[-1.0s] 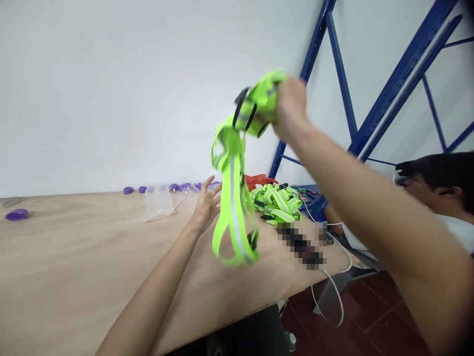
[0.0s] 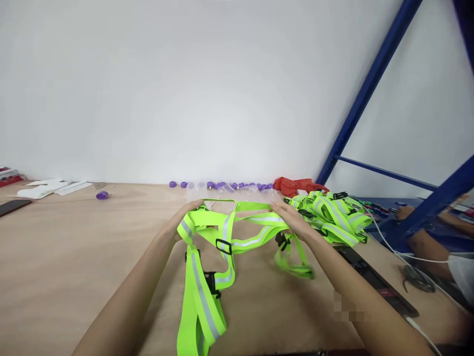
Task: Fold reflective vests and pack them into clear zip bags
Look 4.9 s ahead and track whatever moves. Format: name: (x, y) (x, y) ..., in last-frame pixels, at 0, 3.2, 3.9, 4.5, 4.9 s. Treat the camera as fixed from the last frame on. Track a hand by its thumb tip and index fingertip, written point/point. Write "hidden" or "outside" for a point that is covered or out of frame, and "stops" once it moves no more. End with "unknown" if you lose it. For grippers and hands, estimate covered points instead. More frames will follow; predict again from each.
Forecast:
neon green reflective strap vest: (222, 247) (219, 251) (219, 251) (226, 241) (239, 223)

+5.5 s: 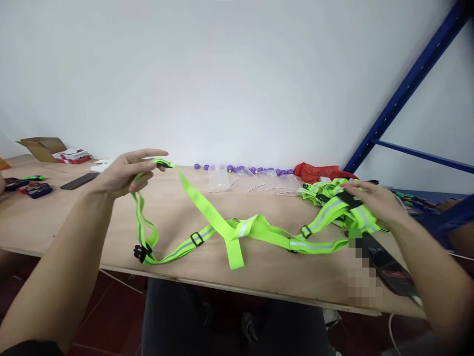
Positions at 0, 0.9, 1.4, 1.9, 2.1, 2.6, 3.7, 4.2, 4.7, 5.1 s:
neon green reflective strap vest: (238, 229) (226, 231) (255, 178) (261, 190) (259, 195) (249, 221) (249, 204) (257, 184) (266, 167) (250, 181)
left hand: (160, 167)/(166, 156) (186, 173)/(189, 157) (122, 119)/(119, 97) (149, 137)/(136, 129) (162, 158)/(166, 158) (246, 202)/(246, 203) (244, 144)/(251, 145) (224, 118)/(230, 110) (164, 70)/(135, 78) (169, 70)/(150, 77)
right hand: (343, 187)/(340, 186) (222, 250)/(227, 233) (306, 146)/(309, 131) (324, 163)/(317, 167) (325, 159)/(317, 161) (269, 160)/(253, 162) (265, 157)/(258, 154) (299, 156)/(305, 162) (351, 129)/(357, 134) (310, 179)/(311, 181)

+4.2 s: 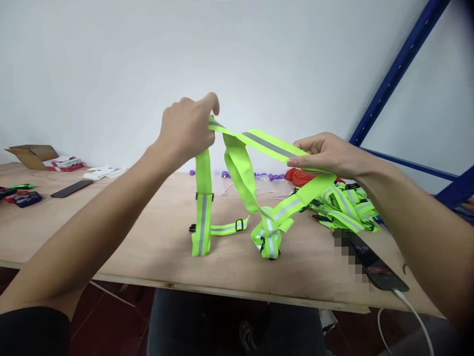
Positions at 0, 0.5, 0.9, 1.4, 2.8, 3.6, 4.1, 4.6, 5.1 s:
neon green reflective strap vest: (248, 188) (256, 172) (242, 185) (212, 211) (241, 239) (236, 233) (245, 200) (251, 209) (249, 210)
left hand: (216, 130)/(221, 122) (163, 90)/(138, 96) (168, 91)/(151, 96) (208, 136)/(200, 137) (205, 186)/(198, 186) (167, 258)/(175, 237) (142, 165)/(146, 160) (136, 167)/(136, 166) (176, 191)/(181, 193)
right hand: (283, 162)/(290, 167) (327, 138)/(333, 142) (296, 183)/(298, 185) (264, 249)/(244, 239) unknown

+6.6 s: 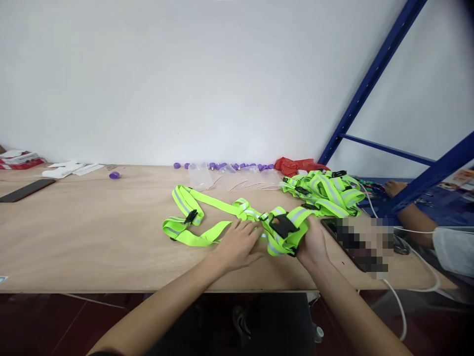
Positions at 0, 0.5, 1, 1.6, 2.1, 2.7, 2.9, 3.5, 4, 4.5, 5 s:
neon green reflective strap vest: (241, 218) (237, 220) (238, 218) (237, 229) (231, 237) (230, 228) (233, 225) (235, 214) (227, 204) (230, 194) (229, 177)
left hand: (263, 251)/(263, 232) (248, 250)/(248, 245) (240, 223)/(239, 209) (231, 236)/(236, 240) (250, 296)/(255, 275) (255, 290)/(255, 264) (255, 288)/(255, 264) (233, 193)/(233, 189) (192, 164)/(182, 167) (153, 135)/(152, 124) (143, 129)/(138, 132)
right hand: (300, 209)/(287, 214) (306, 210)/(302, 216) (312, 193)/(303, 208) (305, 210)/(311, 214) (250, 215)/(250, 210) (241, 205)/(237, 198) (244, 191)/(249, 187) (238, 170)/(240, 168) (269, 168)/(271, 163) (298, 160)/(304, 156) (321, 123)/(314, 125)

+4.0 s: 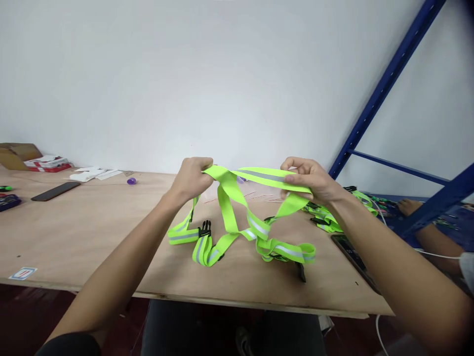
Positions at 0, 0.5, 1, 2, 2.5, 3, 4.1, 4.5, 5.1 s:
neon green reflective strap vest: (241, 213) (243, 203) (243, 188) (235, 185) (232, 216) (230, 242) (231, 236) (231, 232) (230, 218)
left hand: (210, 175)/(202, 176) (180, 149)/(180, 139) (176, 144)/(169, 146) (143, 127)/(134, 125) unknown
right hand: (281, 181)/(282, 177) (308, 175)/(313, 171) (329, 143)/(323, 144) (353, 156)/(334, 158) (341, 196)/(340, 198) (284, 206)/(288, 220) (306, 265)/(297, 241) (296, 248)/(290, 233) (257, 218)/(253, 206)

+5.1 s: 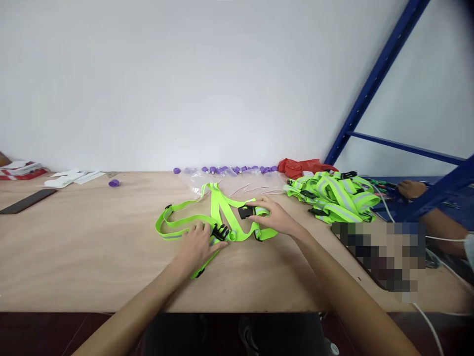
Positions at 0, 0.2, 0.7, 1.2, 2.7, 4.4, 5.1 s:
neon green reflective strap vest: (221, 218) (219, 215) (221, 212) (223, 211) (225, 211) (234, 232) (234, 244)
left hand: (227, 238)/(212, 233) (223, 231)/(215, 227) (226, 230)/(228, 218) (225, 226)/(223, 215) (227, 226)/(226, 215) (192, 249)/(193, 241) (181, 284)/(188, 260)
right hand: (249, 217)/(245, 203) (245, 217)/(242, 204) (241, 226)/(238, 214) (243, 221)/(242, 213) (244, 233)/(243, 203) (287, 226)/(290, 225) (300, 275)/(295, 247)

